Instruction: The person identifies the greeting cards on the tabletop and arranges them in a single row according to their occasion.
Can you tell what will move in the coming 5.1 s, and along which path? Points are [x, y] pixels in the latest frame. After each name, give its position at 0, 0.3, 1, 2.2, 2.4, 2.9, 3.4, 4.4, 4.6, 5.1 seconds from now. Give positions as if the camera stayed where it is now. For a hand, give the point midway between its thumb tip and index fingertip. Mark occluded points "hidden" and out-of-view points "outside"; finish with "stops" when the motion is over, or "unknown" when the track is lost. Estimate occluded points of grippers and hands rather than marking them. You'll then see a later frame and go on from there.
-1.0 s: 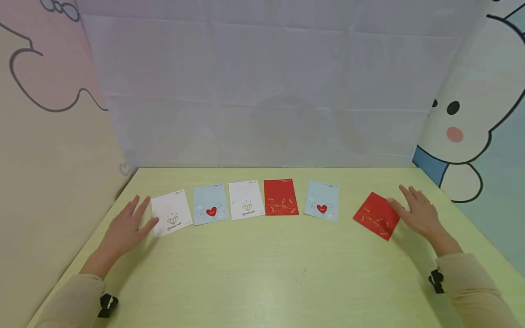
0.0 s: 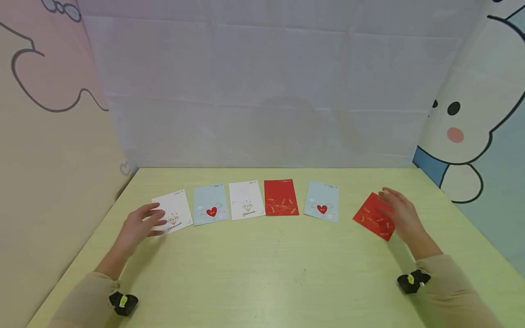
left hand: [160, 209] [173, 209] [195, 210] [190, 211] [191, 211] [192, 209] [194, 206] [198, 206] [197, 208] [198, 214]
right hand: [383, 189] [366, 190] [324, 196] [247, 200] [238, 202] [228, 203] [227, 203] [221, 207] [222, 207] [225, 212]

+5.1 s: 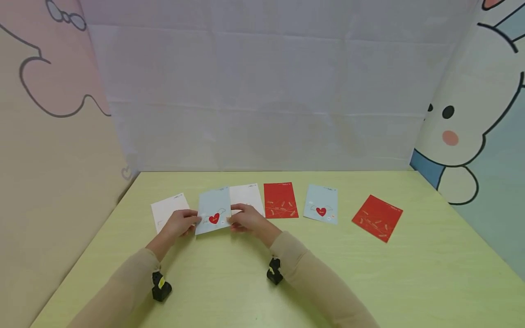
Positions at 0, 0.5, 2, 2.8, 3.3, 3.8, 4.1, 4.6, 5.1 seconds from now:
light blue card with red heart: [214, 210] [212, 219] [192, 260] [184, 266] stops
left hand: [199, 216] [195, 223] [175, 257] [167, 262] [167, 262] [171, 250] [186, 236] [221, 230] [244, 225]
right hand: [225, 214] [226, 223] [207, 254] [199, 261] [197, 262] [204, 250] [223, 233] [263, 219] [286, 215]

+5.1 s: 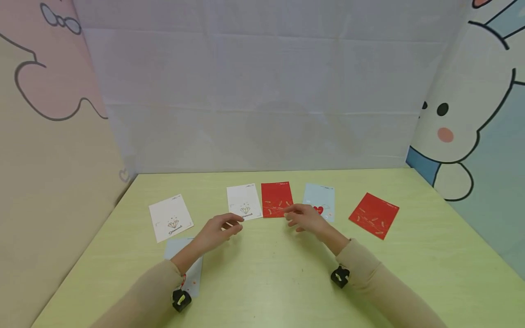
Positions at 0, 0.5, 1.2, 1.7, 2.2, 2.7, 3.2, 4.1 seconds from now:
left hand: [242, 225] [257, 222] [278, 213] [294, 209] [302, 205] stops
right hand: [283, 214] [299, 209] [321, 198] [334, 195] [337, 196] [338, 196] [336, 197] [331, 199]

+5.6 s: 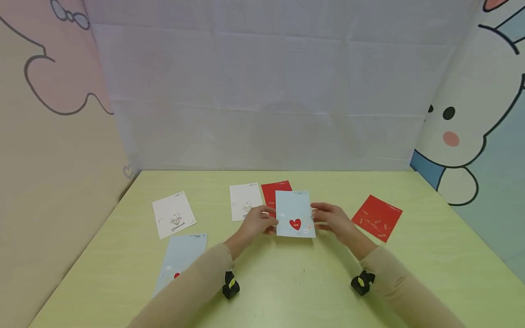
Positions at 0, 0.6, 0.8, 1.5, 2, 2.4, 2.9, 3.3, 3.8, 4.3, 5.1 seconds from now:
light blue card with red heart: [294, 214] [281, 221] [277, 222] [256, 232] [243, 236] [234, 244] [227, 254] [224, 260] stops
left hand: [276, 216] [262, 222] [258, 224] [237, 233] [224, 236] [215, 243] [207, 253] [205, 260] [204, 260] [204, 260] [199, 236]
right hand: [311, 209] [299, 216] [295, 217] [275, 225] [262, 228] [254, 236] [245, 245] [243, 251] [241, 253] [242, 252] [251, 222]

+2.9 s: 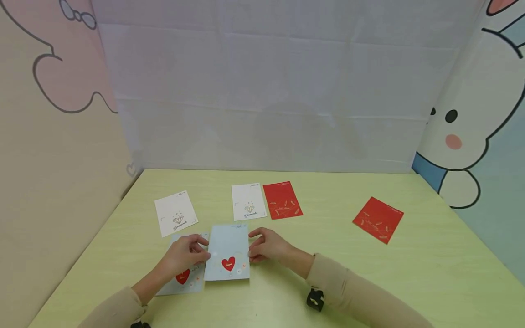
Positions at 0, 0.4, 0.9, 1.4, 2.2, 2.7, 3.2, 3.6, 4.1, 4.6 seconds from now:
left hand: [209, 251] [207, 258] [205, 259] [205, 259] [201, 234] [166, 209] [153, 213] [148, 216] [148, 218] [153, 217]
right hand: [247, 244] [244, 250] [242, 252] [243, 251] [253, 222] [251, 209] [237, 204] [214, 210] [201, 212] [196, 214]

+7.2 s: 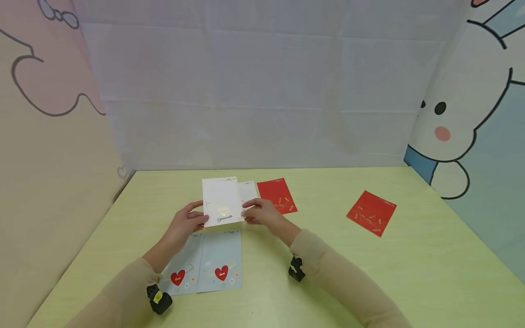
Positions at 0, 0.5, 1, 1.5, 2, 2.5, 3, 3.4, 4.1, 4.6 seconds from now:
white card with gold diamond: [222, 201] [236, 205] [251, 214] [262, 222] [270, 237] [272, 251] [274, 255] stops
left hand: [205, 208] [218, 211] [234, 218] [245, 226] [252, 240] [253, 254] stops
right hand: [241, 210] [255, 214] [268, 218] [279, 217] [286, 229] [287, 242] [289, 247] [289, 248] [287, 248] [285, 246]

